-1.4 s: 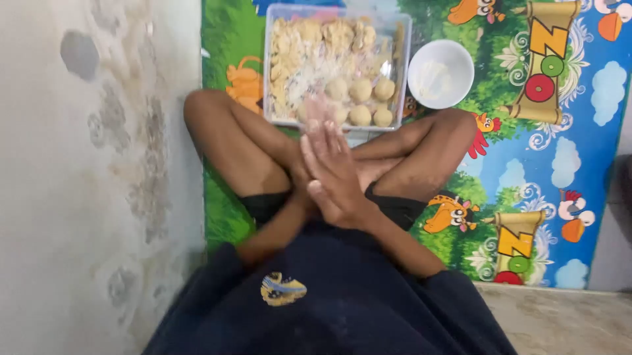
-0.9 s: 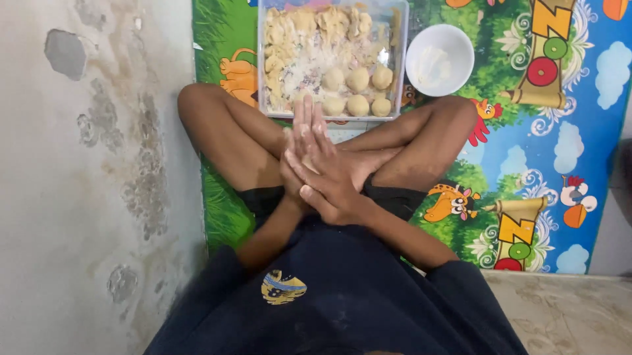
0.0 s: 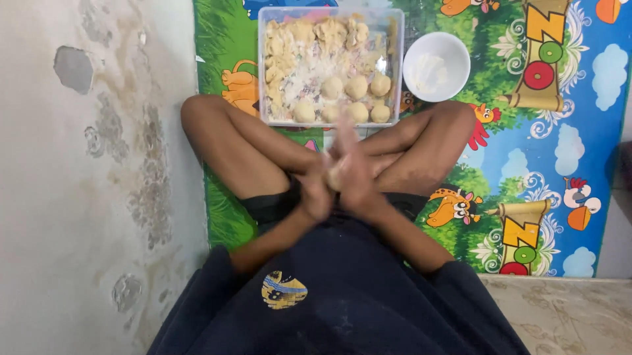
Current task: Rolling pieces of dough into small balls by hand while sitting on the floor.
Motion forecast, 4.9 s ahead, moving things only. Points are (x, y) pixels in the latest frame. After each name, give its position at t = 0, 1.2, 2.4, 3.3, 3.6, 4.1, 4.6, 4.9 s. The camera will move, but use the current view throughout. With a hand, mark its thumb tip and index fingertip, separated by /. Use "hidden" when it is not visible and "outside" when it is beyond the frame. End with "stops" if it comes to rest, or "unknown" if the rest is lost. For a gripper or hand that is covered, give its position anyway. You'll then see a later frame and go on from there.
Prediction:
smooth round dough ball: (335, 177) (343, 176) (338, 178) hidden hidden (342, 175) (338, 186) (335, 192)
left hand: (331, 166)/(327, 139) (325, 168)/(338, 155) (336, 172)/(335, 160) (312, 161)/(324, 161) (318, 160)/(331, 162) (326, 149)/(344, 151) (330, 173)/(340, 165) (344, 183)/(346, 157)
right hand: (335, 167)/(342, 108) (324, 171)/(351, 117) (339, 163)/(335, 126) (316, 173)/(313, 129) (330, 163)/(320, 145) (336, 171)/(340, 123) (324, 181)/(334, 131) (327, 175)/(343, 122)

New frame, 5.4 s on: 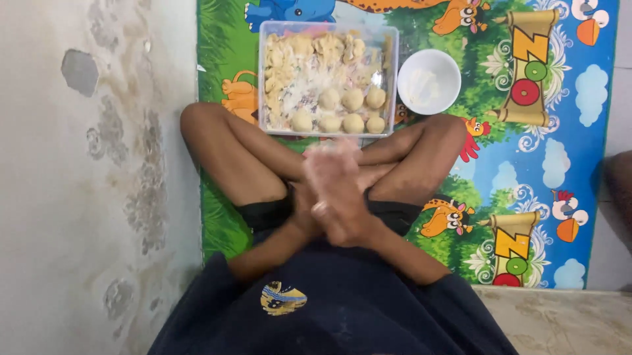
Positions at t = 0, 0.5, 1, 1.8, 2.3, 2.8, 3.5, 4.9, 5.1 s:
smooth round dough ball: hidden hidden hidden (342, 179) (337, 190) (334, 188) (329, 186) (340, 187) (337, 178)
left hand: (327, 176)/(322, 167) (319, 174)/(316, 155) (322, 171)/(328, 160) (343, 151)/(348, 162) (320, 149)/(336, 140) (331, 169)/(334, 157) (325, 153)/(339, 142) (336, 187)/(336, 168) (322, 164)/(325, 155)
right hand: (321, 198)/(316, 153) (308, 202)/(312, 160) (316, 172)/(336, 138) (342, 177)/(339, 137) (333, 184)/(338, 148) (314, 201)/(319, 153) (327, 158)/(369, 114) (331, 173)/(347, 139) (314, 202)/(324, 149)

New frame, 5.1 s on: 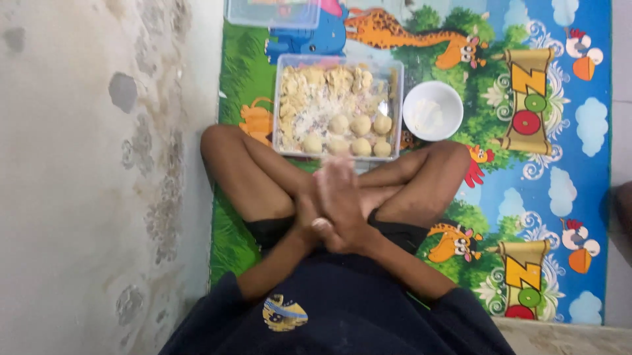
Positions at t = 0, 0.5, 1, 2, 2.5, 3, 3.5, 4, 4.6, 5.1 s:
smooth round dough ball: (338, 192) (332, 174) (316, 154) (317, 141) (316, 144) hidden hidden hidden hidden hidden
left hand: (324, 179)/(327, 170) (330, 158)/(341, 154) (300, 122)/(331, 121) (307, 130)/(310, 128) (310, 134)/(313, 131) (309, 134)/(312, 129) (328, 140)/(334, 129) (338, 151)/(351, 134) (354, 151)/(355, 144) (348, 149)/(348, 137)
right hand: (316, 213)/(326, 163) (384, 136)/(380, 112) (322, 170)/(322, 136) (326, 153)/(320, 130) (322, 151)/(318, 134) (312, 156)/(314, 135) (360, 167)/(365, 143) (387, 156)/(386, 134) (385, 155)/(384, 135) (384, 153)/(382, 137)

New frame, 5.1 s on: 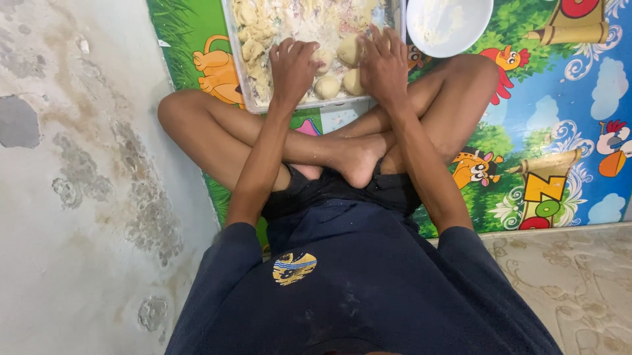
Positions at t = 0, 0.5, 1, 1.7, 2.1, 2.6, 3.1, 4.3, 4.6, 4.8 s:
rough lump of dough: hidden hidden outside outside outside (354, 14) (376, 35) (305, 37) (297, 55) (299, 48)
left hand: (320, 61)/(317, 45) (331, 52)/(326, 25) (307, 52)/(311, 30) (317, 55)/(312, 37) (315, 49)/(315, 33) (309, 52)/(317, 36) (305, 50)/(311, 36) (311, 53)/(303, 20) (292, 69)/(302, 43) (301, 59)/(300, 25)
right hand: (368, 59)/(363, 35) (350, 61)/(351, 28) (360, 26)/outside outside outside outside outside/(383, 7) (374, 52)/(366, 33) (466, 7)/outside (477, 10)/outside

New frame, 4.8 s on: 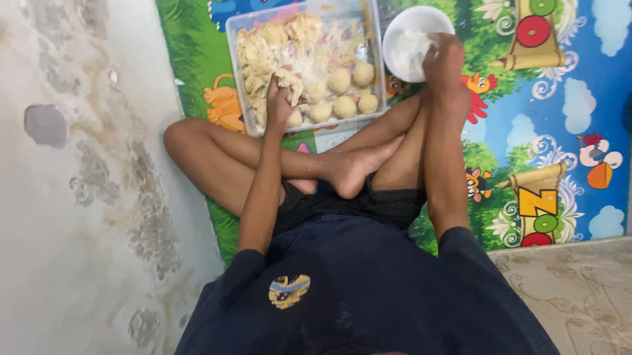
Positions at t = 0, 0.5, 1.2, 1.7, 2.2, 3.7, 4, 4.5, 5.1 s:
rough lump of dough: (289, 84) (285, 77) (292, 80) (301, 80) (303, 78) (307, 83) (301, 91) (305, 88) (304, 83)
left hand: (291, 92)/(290, 66) (283, 75)/(278, 61) (286, 78)/(291, 75) (288, 77)/(299, 65) (288, 75)/(301, 62) (303, 75)/(302, 64) (287, 68)/(292, 63) (302, 79)/(303, 70) (290, 73)/(298, 85)
right hand: (432, 46)/(429, 33) (407, 65)/(405, 58) (420, 50)/(421, 43) (390, 33)/(389, 27) (307, 65)/(306, 53) (317, 74)/(318, 71) (293, 108)/(308, 84) (313, 84)/(322, 102) (303, 95)/(318, 99)

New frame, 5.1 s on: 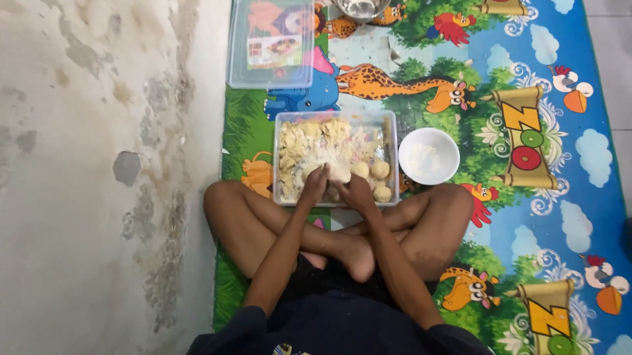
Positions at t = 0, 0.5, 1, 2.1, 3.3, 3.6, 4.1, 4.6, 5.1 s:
left hand: (327, 164)/(331, 175) (328, 174)/(327, 168) (335, 171)/(334, 158) (338, 182)/(337, 160) (318, 170)/(327, 172) (326, 169)/(328, 160) (323, 167)/(318, 159) (335, 176)/(338, 164) (318, 167)/(314, 160)
right hand: (336, 183)/(347, 188) (338, 187)/(354, 201) (342, 173)/(346, 188) (342, 177)/(347, 188) (331, 186)/(337, 185) (336, 178)/(342, 189) (338, 175)/(340, 186) (343, 170)/(343, 171) (336, 175)/(342, 179)

